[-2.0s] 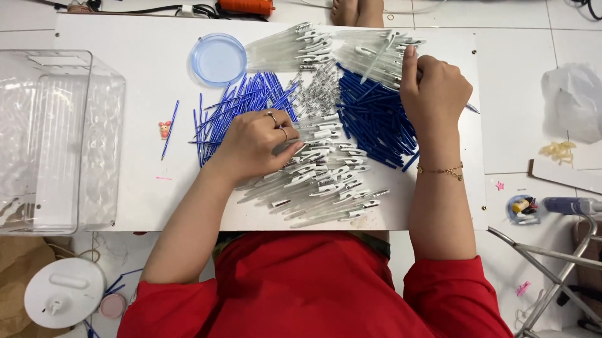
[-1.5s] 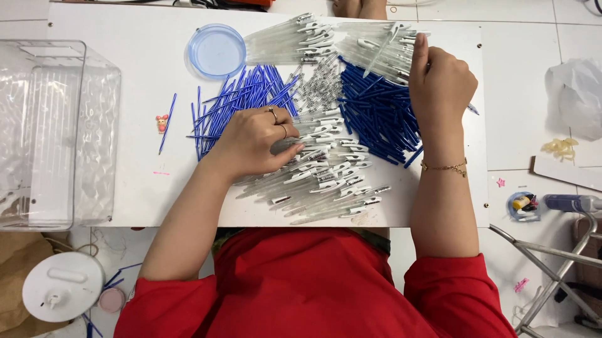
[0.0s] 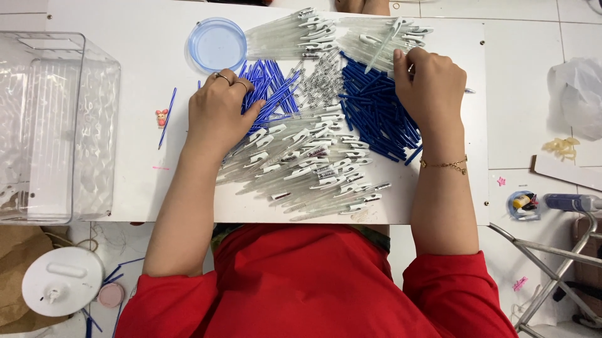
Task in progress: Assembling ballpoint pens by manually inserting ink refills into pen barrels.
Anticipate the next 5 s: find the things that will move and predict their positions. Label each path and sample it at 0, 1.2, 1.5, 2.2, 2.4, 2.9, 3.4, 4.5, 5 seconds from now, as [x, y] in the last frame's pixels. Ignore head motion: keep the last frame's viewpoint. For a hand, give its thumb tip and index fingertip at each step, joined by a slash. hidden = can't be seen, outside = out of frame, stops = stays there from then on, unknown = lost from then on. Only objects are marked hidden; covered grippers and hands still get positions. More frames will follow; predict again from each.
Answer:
assembled blue ballpoint pen: [440, 83] [459, 80] [473, 78] [443, 95] [440, 96] [437, 99] stops
thin blue ink refill: hidden hidden hidden hidden hidden hidden hidden [231, 77] [243, 78]
left hand: [255, 101]/[245, 91] [243, 86]/[239, 86] [241, 85]/[237, 84] [238, 84]/[235, 83] [238, 83]/[235, 84] [232, 79]/[228, 81] [220, 77]/[219, 79] [232, 78]/[232, 82] [246, 76]/[244, 70]
right hand: [401, 49]/[408, 74] [423, 44]/[427, 72] [467, 65]/[468, 76] [434, 75]/[439, 70] [434, 77]/[434, 72] [423, 81]/[425, 67] [416, 83]/[424, 76] [421, 90]/[428, 90] [323, 94]/[322, 84]

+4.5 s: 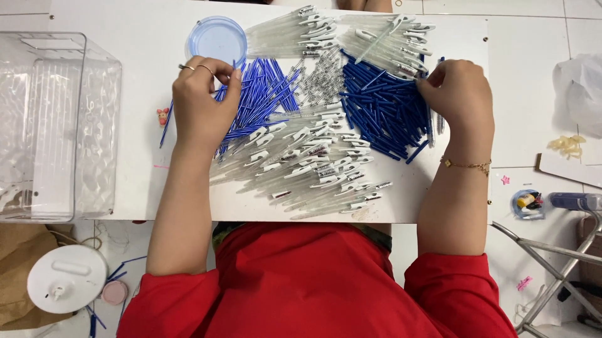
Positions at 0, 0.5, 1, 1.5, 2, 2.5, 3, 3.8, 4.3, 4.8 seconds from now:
thin blue ink refill: [231, 73] [244, 74] [272, 82] [279, 76] [275, 74] [276, 76] [279, 79] [281, 81] [282, 84] [275, 92]
small metal spring: hidden hidden [324, 87] [325, 83] [321, 83] [320, 84] [320, 86] [321, 88] [318, 90] [304, 107]
left hand: [233, 74]/[233, 78] [246, 72]/[245, 66] [260, 78]/[262, 73] [254, 76]/[253, 67] [250, 73]/[247, 65] [250, 75]/[248, 67] [254, 78]/[251, 70] [256, 80]/[254, 71] [265, 86]/[263, 79] [295, 109]/[292, 85]
right hand: [424, 86]/[432, 86] [325, 90]/[323, 80] [333, 93]/[325, 91] [333, 86]/[335, 76] [328, 89]/[332, 79] [327, 89]/[331, 80] [328, 89]/[331, 83] [327, 93]/[330, 84] [322, 95]/[327, 84] [309, 108]/[311, 99]

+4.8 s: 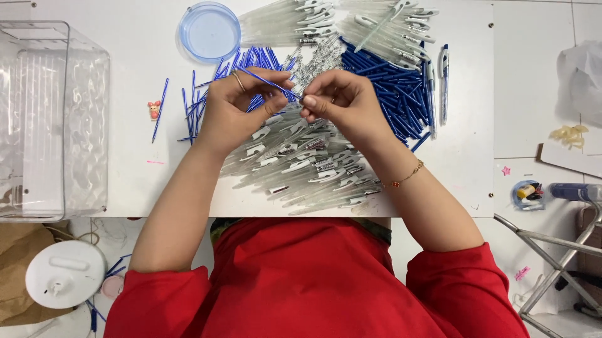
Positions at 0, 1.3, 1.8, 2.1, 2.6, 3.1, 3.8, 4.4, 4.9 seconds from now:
thin blue ink refill: [269, 83] [298, 65] [310, 88] [311, 88] [313, 91] [315, 90] [371, 43] [358, 35] [351, 38]
dark blue plastic pen tube: hidden [357, 84] [377, 52] [371, 58] [366, 63] [349, 71] [404, 33] [402, 27] [397, 28]
clear pen barrel with white clip: hidden hidden hidden hidden hidden hidden hidden [284, 42] [275, 53]
left hand: [290, 101]/[287, 75] [274, 102]/[274, 95] [279, 115]/[281, 107] [280, 116]/[282, 108] [282, 118]/[284, 110] [285, 98]/[294, 92] [291, 14]/outside [268, 38]/[270, 34] [272, 54]/[269, 49]
right hand: [305, 99]/[307, 90] [367, 85]/[363, 77] [373, 57]/[374, 52] [363, 66]/[366, 58] [358, 69]/[361, 61] [350, 76]/[352, 67] [407, 39]/[408, 28] [409, 31]/[411, 20] [400, 30]/[405, 23]

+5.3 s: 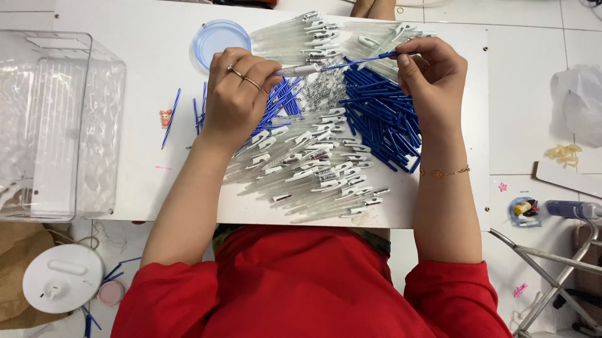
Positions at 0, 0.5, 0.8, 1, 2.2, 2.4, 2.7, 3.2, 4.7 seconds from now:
dark blue plastic pen tube: [393, 54] [392, 56] [380, 61] [376, 64] [306, 84] [153, 48] [77, 135] stops
clear pen barrel with white clip: [286, 72] [285, 74] [286, 78] [286, 80] [295, 85] [138, 52] [76, 140] stops
left hand: [281, 72]/[279, 69] [280, 73]/[280, 70] [284, 76]/[284, 73] [282, 78]/[284, 74] [295, 83]/[295, 78] [148, 58]/[149, 48] [36, 151]/[37, 152] [114, 108]/[98, 96] [281, 65]/[279, 66]
right hand: [396, 57]/[400, 51] [396, 58]/[400, 52] [383, 66]/[387, 57] [384, 68]/[383, 61] [335, 105]/[339, 44] [372, 70]/[417, 16] [392, 60]/[416, 28] [383, 64]/[391, 48] [339, 99]/[332, 96]

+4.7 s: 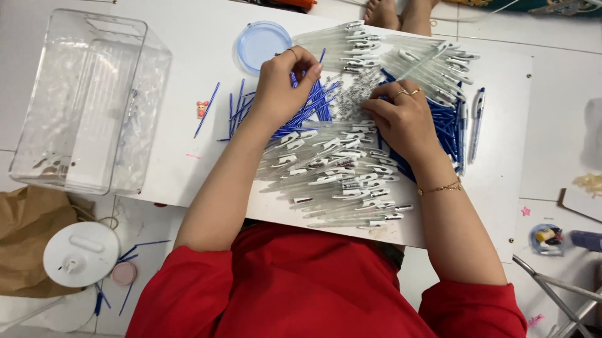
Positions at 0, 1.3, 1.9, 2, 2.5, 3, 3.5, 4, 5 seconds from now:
thin blue ink refill: [316, 68] [342, 106] [330, 74] [327, 71] [328, 71] [328, 72] [335, 81] [349, 67] [357, 69]
small metal spring: hidden [376, 93] [373, 90] [366, 93] [360, 94] [357, 98] [364, 93] [354, 102] hidden
left hand: [319, 70]/[316, 71] [348, 108]/[349, 105] [336, 75]/[332, 68] [329, 66]/[324, 62] [329, 66]/[325, 61] [334, 69]/[329, 63] [342, 85]/[339, 82] [354, 106]/[351, 100] [344, 97]/[341, 97]
right hand: [370, 109]/[364, 105] [387, 94]/[384, 93] [379, 97]/[372, 89] [374, 100]/[368, 93] [368, 102]/[362, 95] [364, 104]/[359, 97] [368, 100]/[368, 94] [354, 114]/[360, 93] [394, 97]/[397, 96]

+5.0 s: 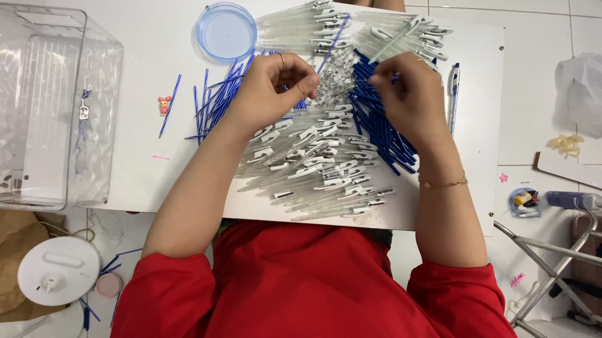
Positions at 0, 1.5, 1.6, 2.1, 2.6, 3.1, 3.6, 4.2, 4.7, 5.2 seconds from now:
thin blue ink refill: [331, 51] [352, 92] [352, 92] [346, 87] [386, 60] [385, 65] [370, 64] [363, 62] [345, 78] hidden
dark blue plastic pen tube: [384, 79] [397, 63] [397, 63] [390, 64] [411, 56] [413, 54] [415, 51] [415, 50] [375, 69] [345, 85]
clear pen barrel with white clip: hidden hidden hidden hidden [301, 133] [289, 77] [299, 74] [298, 71] [304, 82] [303, 87]
left hand: [319, 83]/[316, 83] [327, 113]/[326, 115] [327, 113]/[326, 113] [316, 79]/[319, 100] [308, 142]/[298, 131] [290, 63]/[295, 55] [315, 81]/[320, 65] [314, 78]/[318, 64] [319, 86]/[324, 75] [318, 88]/[325, 80]
right hand: [373, 79]/[377, 78] [407, 56]/[400, 56] [407, 55]/[400, 55] [403, 58]/[396, 55] [425, 52]/[420, 51] [431, 50]/[423, 45] [427, 49]/[419, 44] [424, 50]/[419, 44] [379, 72]/[380, 61] [345, 98]/[342, 59]

